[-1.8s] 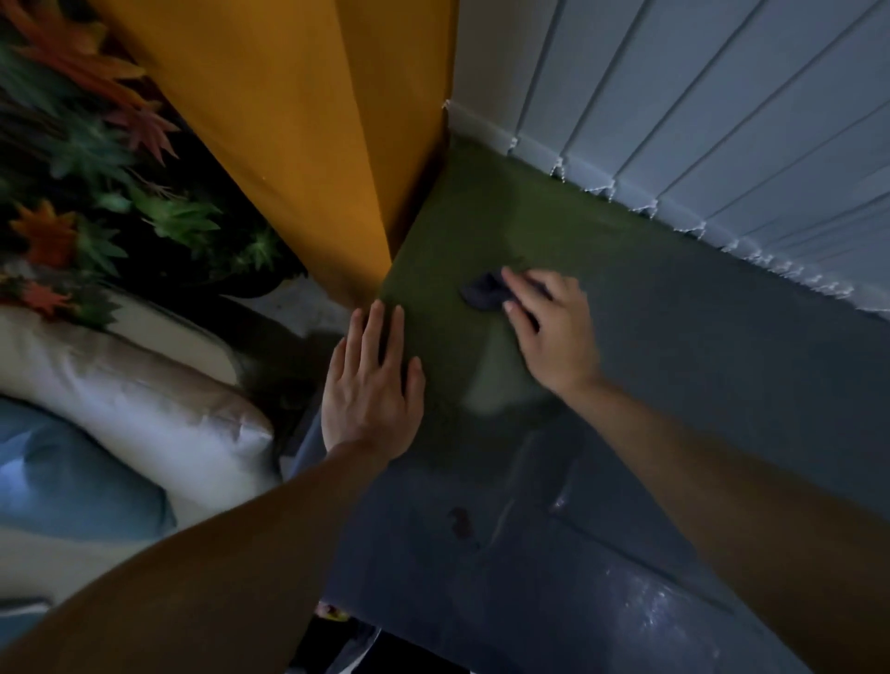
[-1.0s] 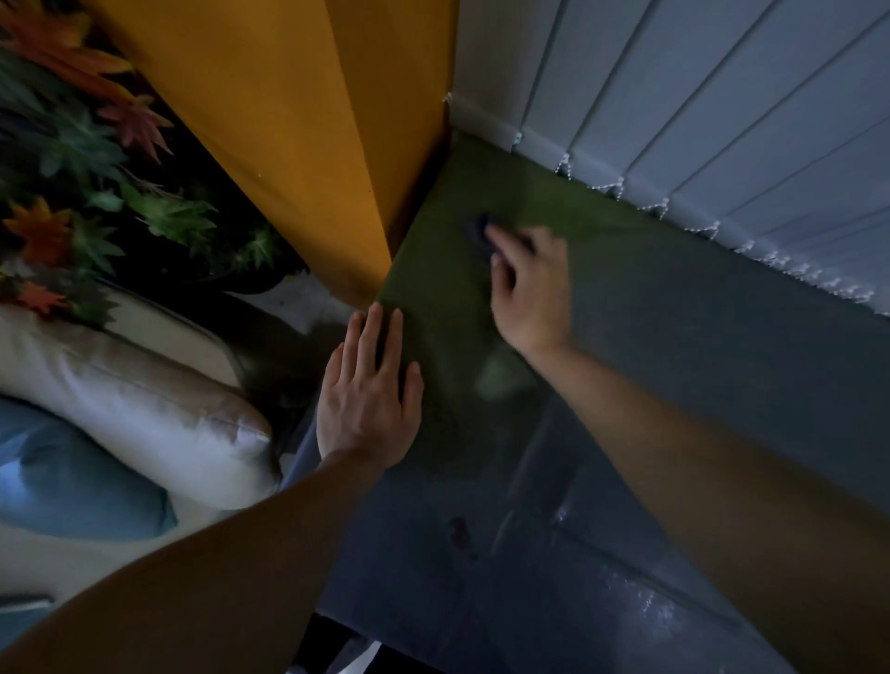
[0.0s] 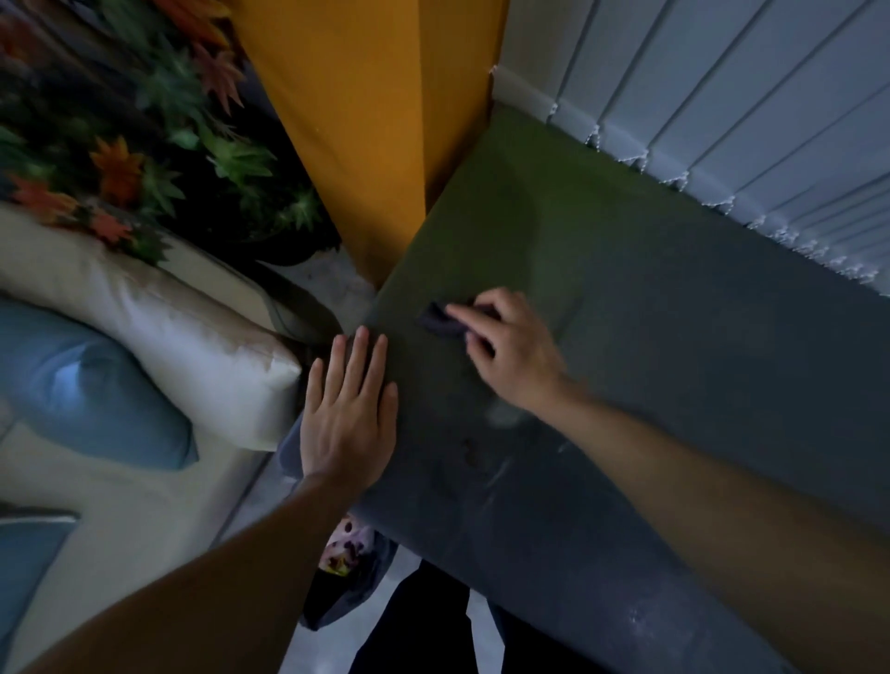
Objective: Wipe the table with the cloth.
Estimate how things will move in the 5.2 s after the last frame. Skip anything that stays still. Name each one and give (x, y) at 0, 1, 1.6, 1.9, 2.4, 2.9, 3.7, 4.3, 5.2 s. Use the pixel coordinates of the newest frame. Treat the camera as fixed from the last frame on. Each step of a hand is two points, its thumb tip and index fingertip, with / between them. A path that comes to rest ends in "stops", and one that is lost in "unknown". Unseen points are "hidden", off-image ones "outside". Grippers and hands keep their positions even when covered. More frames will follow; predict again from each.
small dark cloth: (449, 318) (453, 404) (441, 527) (516, 420) (520, 416) (552, 349) (614, 192) (640, 210) (626, 318)
left hand: (388, 382)/(374, 337) (364, 429)/(348, 383) (366, 432)/(347, 387) (376, 434)/(365, 386) (450, 370)/(437, 324) (506, 296)/(489, 250) (509, 292)/(492, 245) (508, 293)/(492, 246) (565, 323)/(560, 280)
right hand: (471, 330)/(454, 302) (476, 421)/(460, 388) (466, 538)/(435, 516) (535, 439)/(519, 405) (542, 433)/(522, 399) (573, 366)/(553, 339) (632, 200)/(623, 173) (652, 230)/(648, 199) (656, 322)/(631, 296)

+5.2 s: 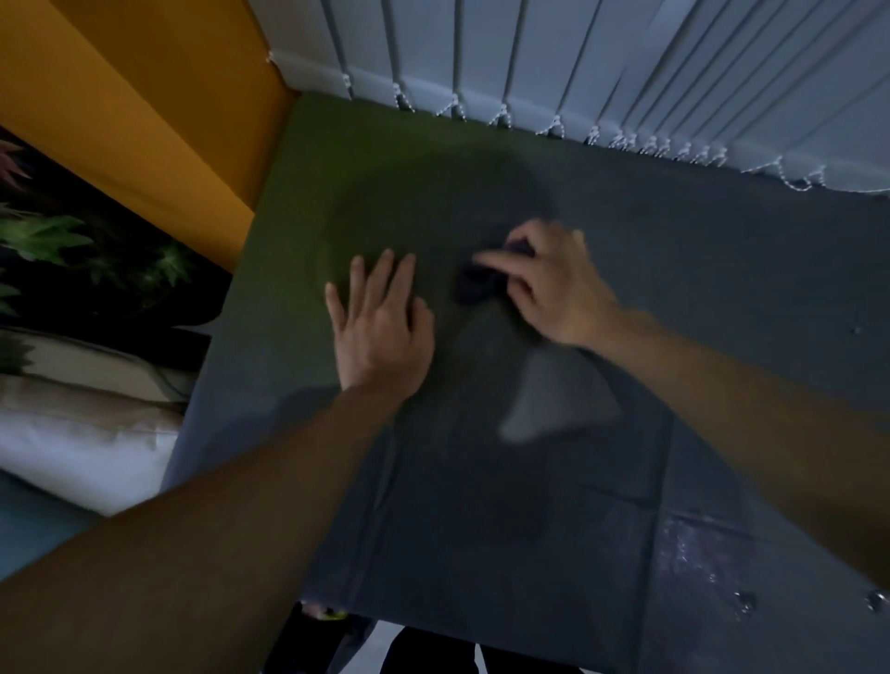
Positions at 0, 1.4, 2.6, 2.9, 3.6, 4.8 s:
small dark cloth: (485, 277) (456, 379) (537, 489) (540, 552) (590, 376) (614, 206)
left hand: (417, 303)/(405, 258) (386, 413)/(374, 361) (432, 430)/(412, 377) (471, 415)/(458, 357) (531, 362)/(515, 305) (523, 361)/(510, 308)
right hand: (515, 272)/(484, 251) (485, 396)/(458, 360) (557, 510)/(535, 468) (563, 557)/(531, 525) (615, 391)/(593, 355) (644, 212)/(618, 185)

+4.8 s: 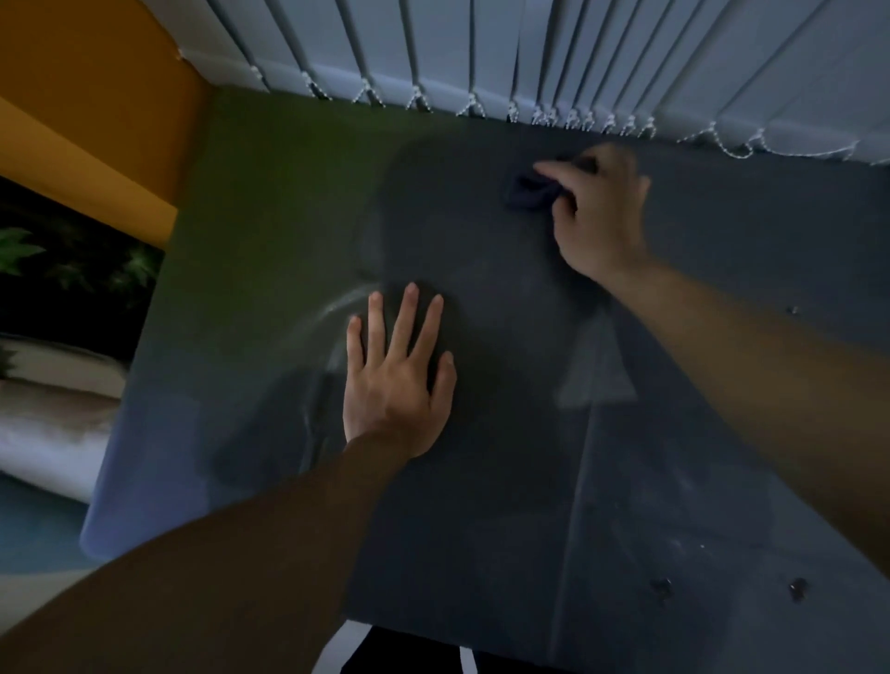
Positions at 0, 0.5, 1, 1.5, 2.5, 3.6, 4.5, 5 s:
small dark cloth: (537, 188) (595, 258) (634, 283) (611, 196) (749, 262) (811, 232) (804, 287) (854, 389)
left hand: (442, 355)/(428, 301) (443, 354)/(430, 298) (514, 285)/(509, 236) (548, 277)/(529, 221) (550, 278)/(552, 236) (713, 255)/(719, 201) (711, 252)/(719, 199) (746, 303)/(749, 253)
right hand: (566, 192)/(541, 164) (617, 278)/(605, 238) (647, 317)/(646, 267) (632, 213)/(615, 173) (759, 298)/(768, 252) (837, 255)/(840, 210) (835, 317)/(828, 274) (874, 426)/(884, 380)

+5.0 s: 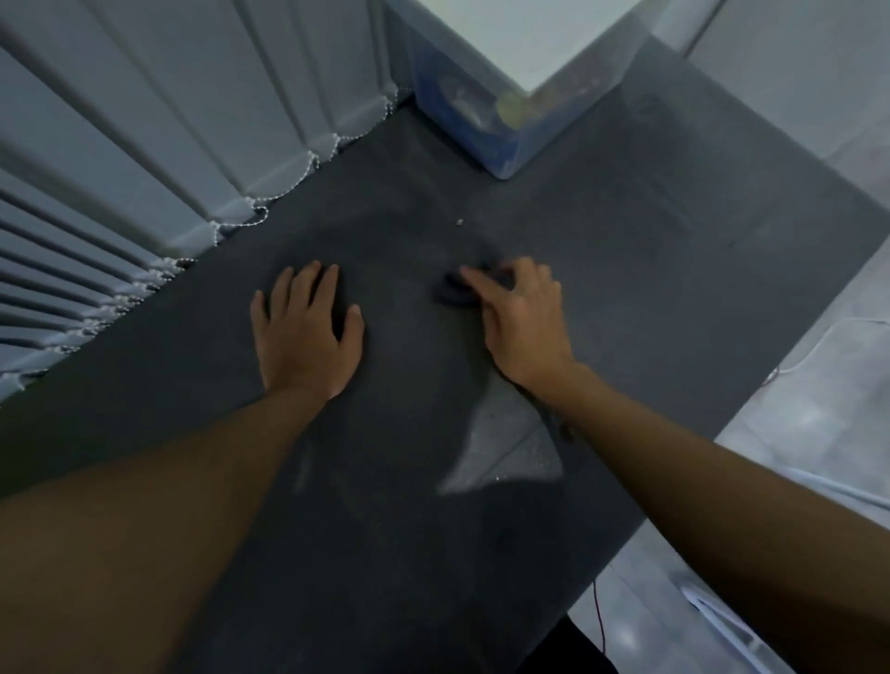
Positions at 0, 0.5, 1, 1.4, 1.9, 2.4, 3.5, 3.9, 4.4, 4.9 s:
small dark cloth: (464, 288) (539, 214) (493, 230) (538, 301) (501, 390) (473, 539) (601, 405) (597, 393) (621, 322) (624, 254)
left hand: (353, 308)/(330, 270) (408, 288)/(380, 243) (403, 285)/(378, 241) (400, 311)/(377, 269) (411, 439)/(395, 385) (396, 446)/(388, 403) (486, 394)/(471, 342) (526, 344)/(504, 291) (521, 339)/(505, 288) (517, 339)/(501, 289)
right hand: (495, 296)/(470, 267) (565, 233)/(559, 191) (516, 250)/(497, 215) (561, 324)/(548, 283) (519, 418)/(504, 373) (491, 565)/(460, 517) (618, 419)/(614, 380) (624, 403)/(613, 365) (642, 338)/(636, 301) (643, 271)/(637, 237)

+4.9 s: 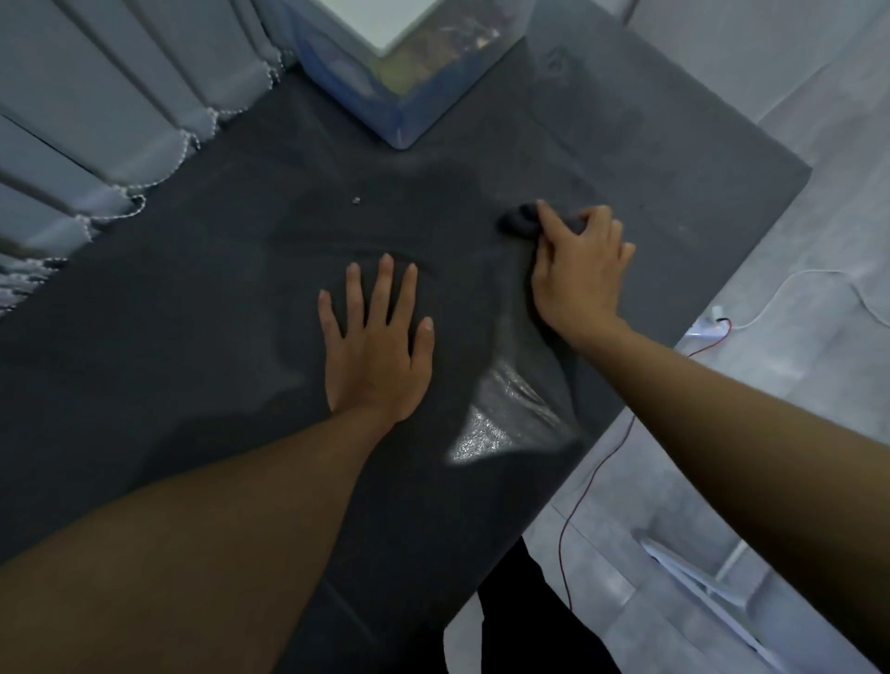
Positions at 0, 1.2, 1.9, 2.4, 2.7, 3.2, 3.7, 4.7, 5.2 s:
small dark cloth: (530, 221) (433, 196) (567, 233) (607, 285) (637, 253) (633, 159) (584, 107) (483, 119) (558, 188)
left hand: (421, 319)/(403, 267) (422, 320)/(400, 269) (426, 317)/(403, 264) (511, 263)/(490, 207) (518, 243)/(493, 189) (520, 239)/(493, 186) (518, 239)/(492, 184) (513, 245)/(486, 193) (514, 237)/(486, 185)
right hand: (549, 238)/(542, 201) (458, 202)/(432, 177) (585, 253)/(575, 217) (622, 306)/(618, 267) (664, 256)/(648, 223) (651, 172)/(646, 135) (602, 120)/(598, 87) (502, 119)/(474, 101) (583, 192)/(558, 168)

